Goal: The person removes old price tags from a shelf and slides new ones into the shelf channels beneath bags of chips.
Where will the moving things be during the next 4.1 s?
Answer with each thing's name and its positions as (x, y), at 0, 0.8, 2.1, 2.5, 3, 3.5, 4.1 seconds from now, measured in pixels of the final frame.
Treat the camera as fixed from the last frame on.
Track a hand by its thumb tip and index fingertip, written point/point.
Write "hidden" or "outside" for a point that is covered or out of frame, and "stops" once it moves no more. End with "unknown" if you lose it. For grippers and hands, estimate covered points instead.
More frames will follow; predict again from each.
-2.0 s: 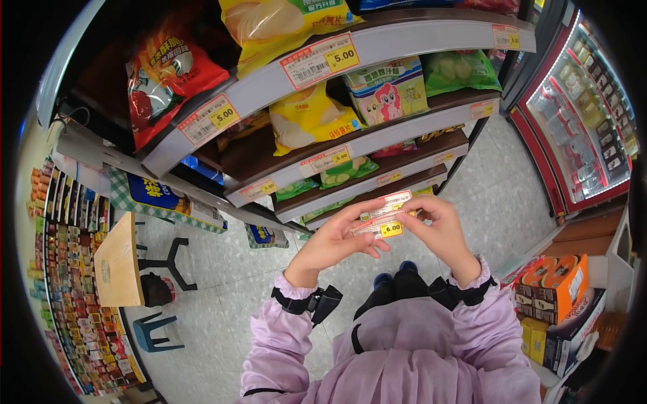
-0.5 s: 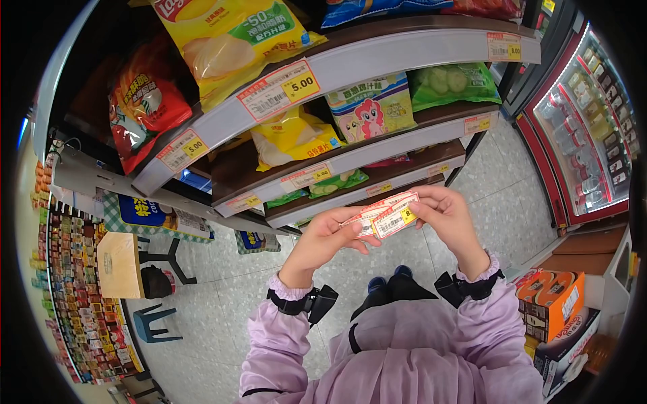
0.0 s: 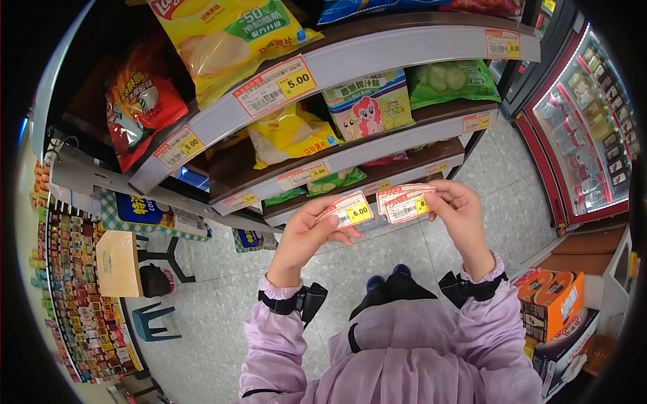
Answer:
8.00 price tag: (407, 208) (394, 218) (368, 205) (340, 189) (326, 164) (289, 172) (285, 170)
6.00 price tag: (349, 212) (367, 211) (361, 187) (316, 184) (278, 195) (267, 188) (264, 187)
left hand: (337, 215)/(351, 200) (380, 213)/(388, 198) (363, 190)/(377, 191) (312, 185)/(328, 184) (274, 198)/(284, 199) (266, 193)/(273, 176) (262, 195)/(267, 178)
right hand: (428, 197)/(422, 188) (409, 204)/(412, 200) (383, 192)/(383, 187) (356, 178)/(357, 170) (344, 157)/(345, 152) (306, 166)/(305, 160) (339, 169)/(331, 156)

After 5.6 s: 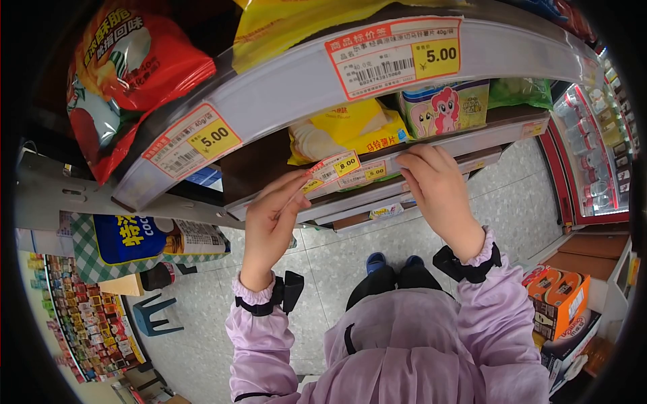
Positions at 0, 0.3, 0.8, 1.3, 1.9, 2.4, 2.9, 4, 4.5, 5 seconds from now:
8.00 price tag: (335, 168) (333, 167) (342, 167) (366, 168) (368, 167) (367, 171) (366, 173) (353, 174) stops
6.00 price tag: (302, 190) (302, 189) (321, 190) (343, 190) (350, 185) (351, 189) (356, 186) (361, 205) (366, 237) (353, 238)
left hand: (298, 200)/(306, 175) (297, 198)/(306, 175) (305, 205)/(317, 178) (323, 204)/(344, 176) (330, 197)/(349, 171) (331, 200)/(349, 177) (332, 200)/(348, 178) (340, 218)/(349, 198) (369, 243)/(371, 210) (361, 253)/(372, 224)
right hand: (413, 175)/(406, 160) (410, 174)/(404, 159) (406, 173)/(404, 163) (412, 178)/(404, 164) (412, 176)/(404, 162) (405, 172)/(399, 157) (404, 173)/(397, 162) (416, 186)/(386, 166) (397, 240)/(400, 219) (385, 231)/(382, 230)

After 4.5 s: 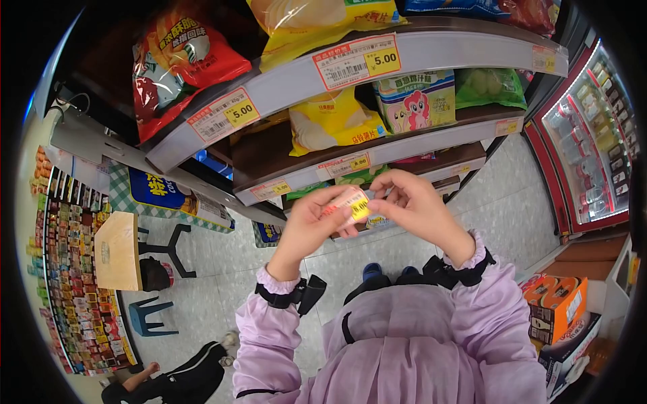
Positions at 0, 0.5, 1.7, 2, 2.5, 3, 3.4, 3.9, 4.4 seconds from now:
5.00 price tag: hidden (358, 220) (330, 225) (331, 210) (317, 207) (310, 207) (310, 207) stops
6.00 price tag: (349, 206) (340, 213) (300, 230) (307, 236) (310, 229) (309, 225) stops
left hand: (351, 210)/(354, 187) (346, 225)/(356, 203) (299, 233)/(307, 226) (301, 240)/(305, 235) (306, 230)/(306, 228) (305, 227)/(305, 226) (306, 224)/(305, 223) (305, 227)/(305, 225) (304, 229)/(303, 228)
right hand: (373, 206)/(377, 192) (367, 207)/(365, 209) (333, 218)/(335, 218) (337, 206)/(337, 205) (324, 203)/(325, 201) (320, 201)/(321, 200) (319, 202)/(319, 200) (319, 206)/(319, 206) (320, 209)/(317, 206)

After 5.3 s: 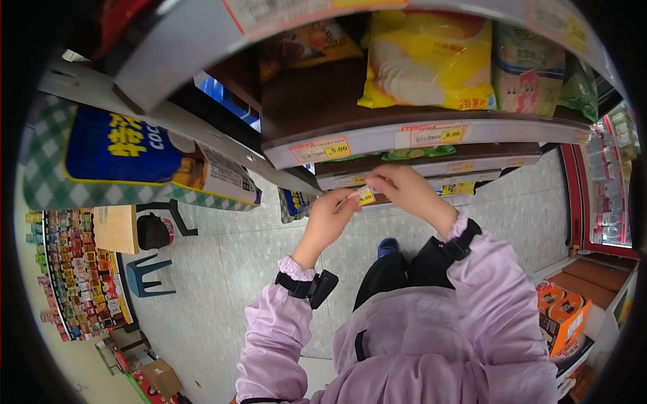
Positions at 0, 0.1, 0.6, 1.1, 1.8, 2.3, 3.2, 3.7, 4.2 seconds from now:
6.00 price tag: (359, 197) (372, 201) (419, 208) (429, 223) (454, 233) (484, 249) (499, 227) (457, 215) (406, 209)
left hand: (358, 200)/(359, 200) (369, 203)/(374, 204) (396, 211)/(399, 199) (399, 217)/(400, 209) (431, 221)/(432, 213) (466, 239)/(467, 234) (490, 227)/(488, 222) (449, 214)/(447, 210) (401, 210)/(399, 208)
right hand: (373, 181)/(374, 177) (384, 196)/(386, 193) (439, 198)/(440, 200) (459, 208)/(454, 209) (473, 228)/(469, 216) (500, 245)/(494, 245) (512, 230)/(511, 227) (470, 217)/(470, 213) (419, 208)/(419, 207)

